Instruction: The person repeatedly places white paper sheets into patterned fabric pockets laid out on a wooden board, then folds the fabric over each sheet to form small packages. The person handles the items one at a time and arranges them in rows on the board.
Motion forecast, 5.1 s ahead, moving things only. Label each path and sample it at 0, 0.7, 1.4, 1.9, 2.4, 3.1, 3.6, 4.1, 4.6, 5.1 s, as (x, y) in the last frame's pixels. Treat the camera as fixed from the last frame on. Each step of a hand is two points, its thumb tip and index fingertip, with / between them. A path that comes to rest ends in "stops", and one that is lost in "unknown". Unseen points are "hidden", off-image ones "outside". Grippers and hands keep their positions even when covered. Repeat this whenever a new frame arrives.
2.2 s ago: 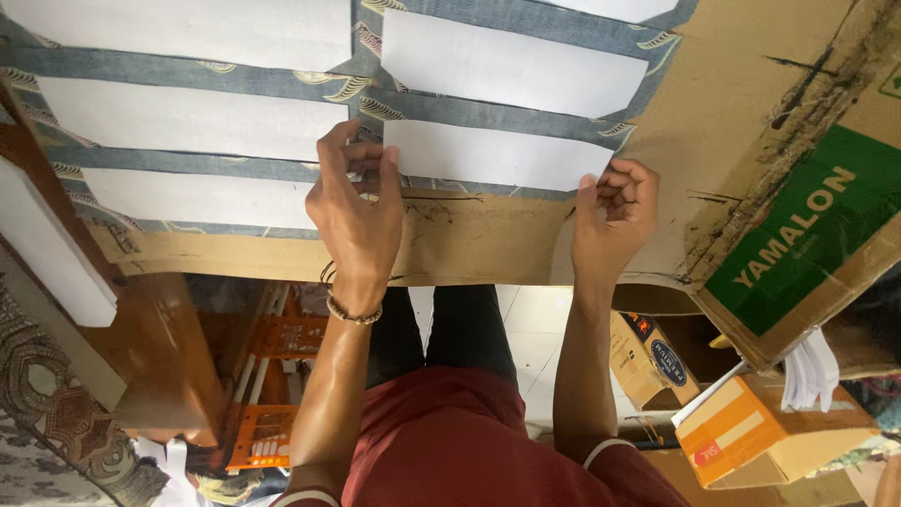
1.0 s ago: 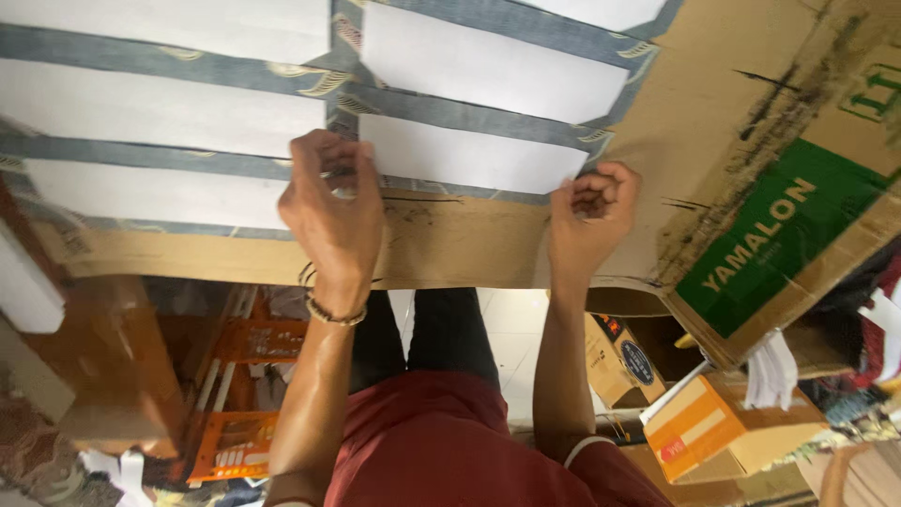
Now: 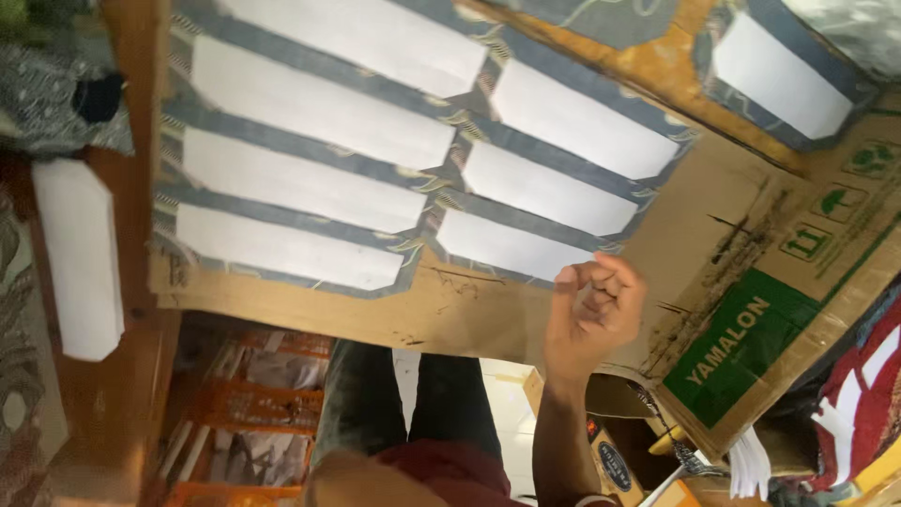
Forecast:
blue-grey patterned fabric piece: (591, 14) (591, 14) (591, 14) (609, 19) (633, 26) (588, 188) (501, 319) (510, 304) (508, 303) (496, 292)
left hand: outside (326, 434)/(326, 437) (308, 345)/(301, 356) (369, 366)/(360, 383) (517, 270)/(501, 194) (610, 195)/(607, 155) (438, 304)/(430, 291) (436, 285)/(422, 257) (437, 281)/(425, 257) (415, 281)/(401, 265)
right hand: (567, 271)/(599, 261) (572, 199)/(608, 182) unknown

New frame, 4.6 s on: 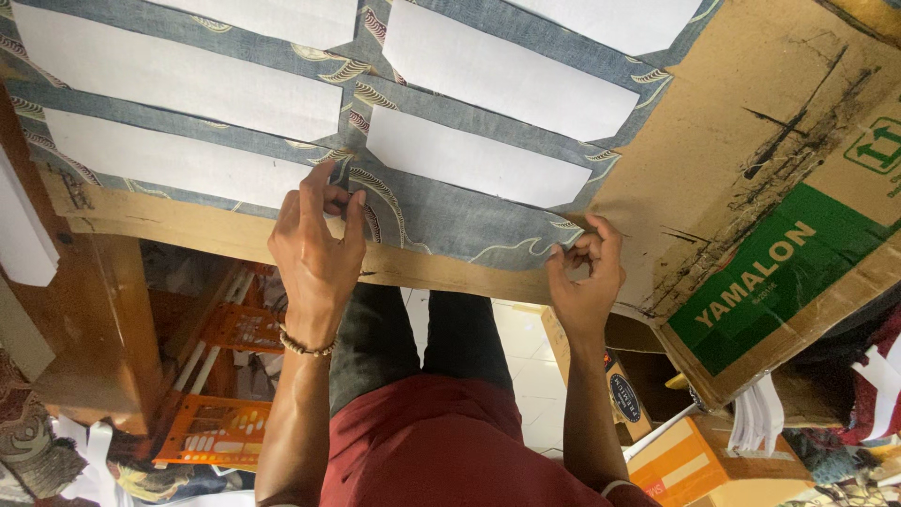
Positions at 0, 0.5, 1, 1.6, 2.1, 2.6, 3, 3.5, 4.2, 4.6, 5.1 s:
white paper strip: (21, 228) (21, 228) (21, 228) outside outside outside outside (324, 348) (440, 280) (457, 248) (458, 237)
left hand: (357, 195)/(330, 161) (332, 195)/(305, 173) outside outside outside outside outside (354, 386)/(325, 325) (366, 262)/(346, 223) (365, 232)/(338, 197) (362, 226)/(333, 197)
right hand: (555, 248)/(587, 215) (569, 243)/(596, 218) (567, 228)/(594, 211) (528, 220)/(551, 196) (513, 219)/(533, 197) (511, 221)/(528, 203) (484, 222)/(499, 200) (340, 383)/(349, 360) (529, 291)/(551, 283) (532, 270)/(559, 253) (537, 261)/(567, 247)

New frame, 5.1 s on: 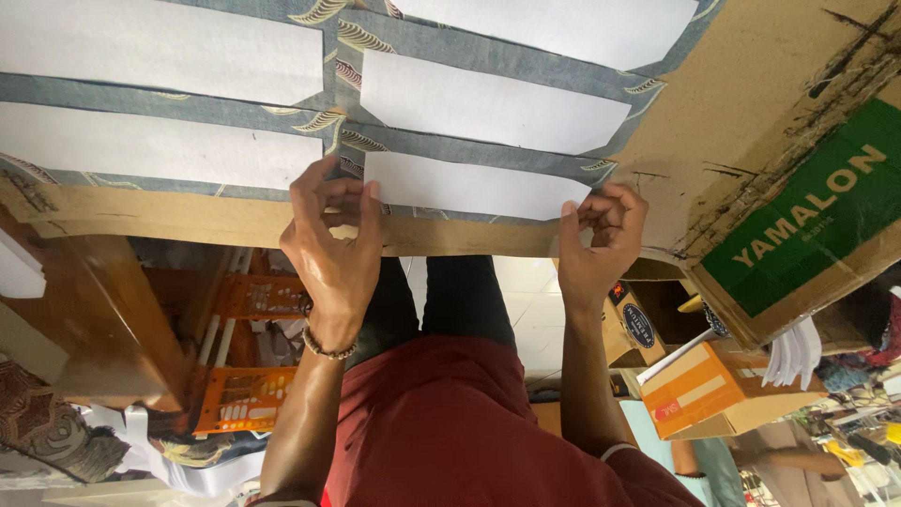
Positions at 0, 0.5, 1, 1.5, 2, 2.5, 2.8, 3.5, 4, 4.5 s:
white paper strip: (476, 186) (472, 185) (473, 185) (475, 179) (477, 174) stops
left hand: (371, 187)/(333, 156) (369, 182)/(331, 159) (372, 183)/(338, 170) (371, 177)/(342, 169) (367, 174)/(341, 166) (347, 175)/(315, 162) (321, 161)/(291, 152) (161, 118)/(131, 110) (106, 59)/(67, 46) (78, 29)/(45, 18)
right hand: (569, 205)/(603, 187) (570, 200)/(607, 182) (571, 198)/(615, 177) (569, 194)/(617, 172) (571, 190)/(619, 170) (622, 149)/(671, 126) outside unknown

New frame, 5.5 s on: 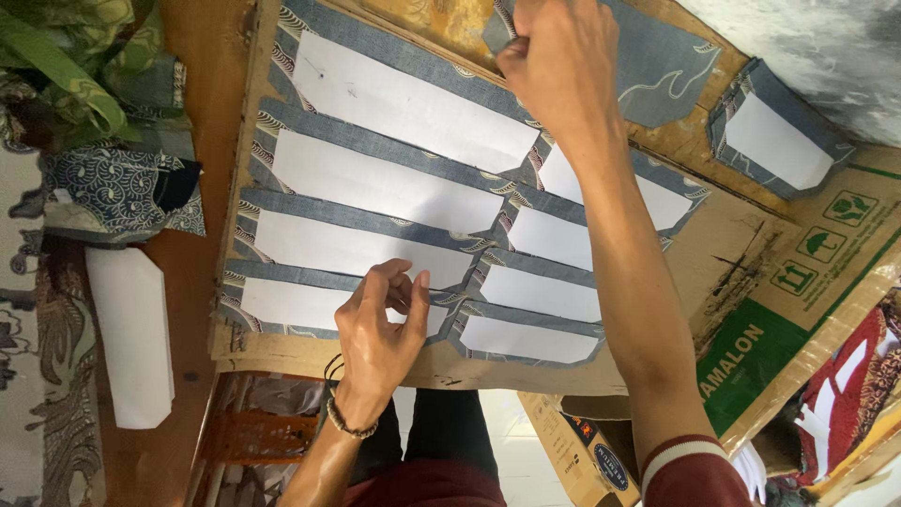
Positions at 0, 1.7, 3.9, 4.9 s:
blue-grey patterned fabric piece: (628, 56) (802, 235) (622, 279) (639, 270)
white paper strip: (132, 337) (132, 337) (132, 337) (139, 282)
left hand: (422, 276)/(407, 264) (798, 330)/(842, 271) (680, 270)/(704, 257) (179, 314)/(134, 288)
right hand: (527, 44)/(532, 43) outside (624, 369)/(648, 358) (625, 362)/(650, 352)

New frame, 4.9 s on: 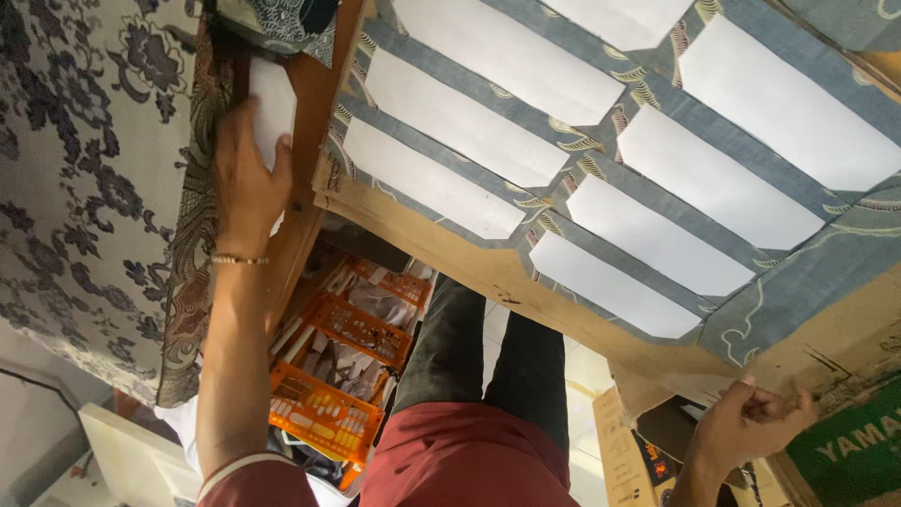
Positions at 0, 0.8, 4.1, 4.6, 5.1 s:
white paper strip: (273, 120) (275, 190) (807, 313) (815, 321) (876, 366)
left hand: (285, 138)/(255, 98) (261, 185)/(259, 166) unknown
right hand: (749, 385)/(794, 386) (736, 405)/(769, 406) (697, 371)/(710, 369) (696, 372)/(710, 370) (702, 379)/(711, 378)

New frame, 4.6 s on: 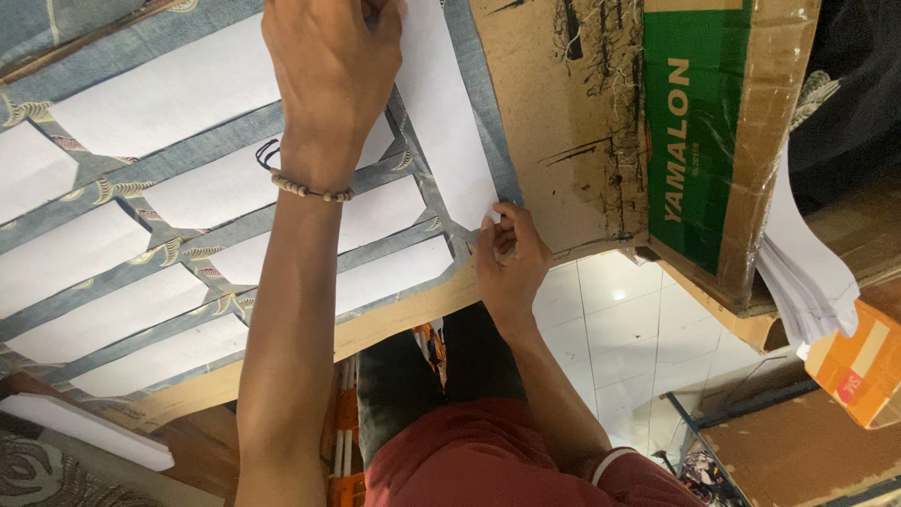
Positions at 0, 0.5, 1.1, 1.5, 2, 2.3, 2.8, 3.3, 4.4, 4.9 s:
white paper strip: (446, 110) (452, 124) (436, 99) (421, 85) (418, 102) (413, 96) (408, 81) (392, 79) stops
blue-grey patterned fabric piece: (49, 25) hidden hidden hidden hidden hidden hidden hidden outside (279, 42)
right hand: (485, 221)/(492, 208) (489, 224)/(494, 216) (495, 218)/(497, 210) (497, 216)/(500, 208) (501, 215)/(515, 202) (502, 211)/(513, 212) (505, 203)/(516, 205) (508, 195)/(517, 198) unknown

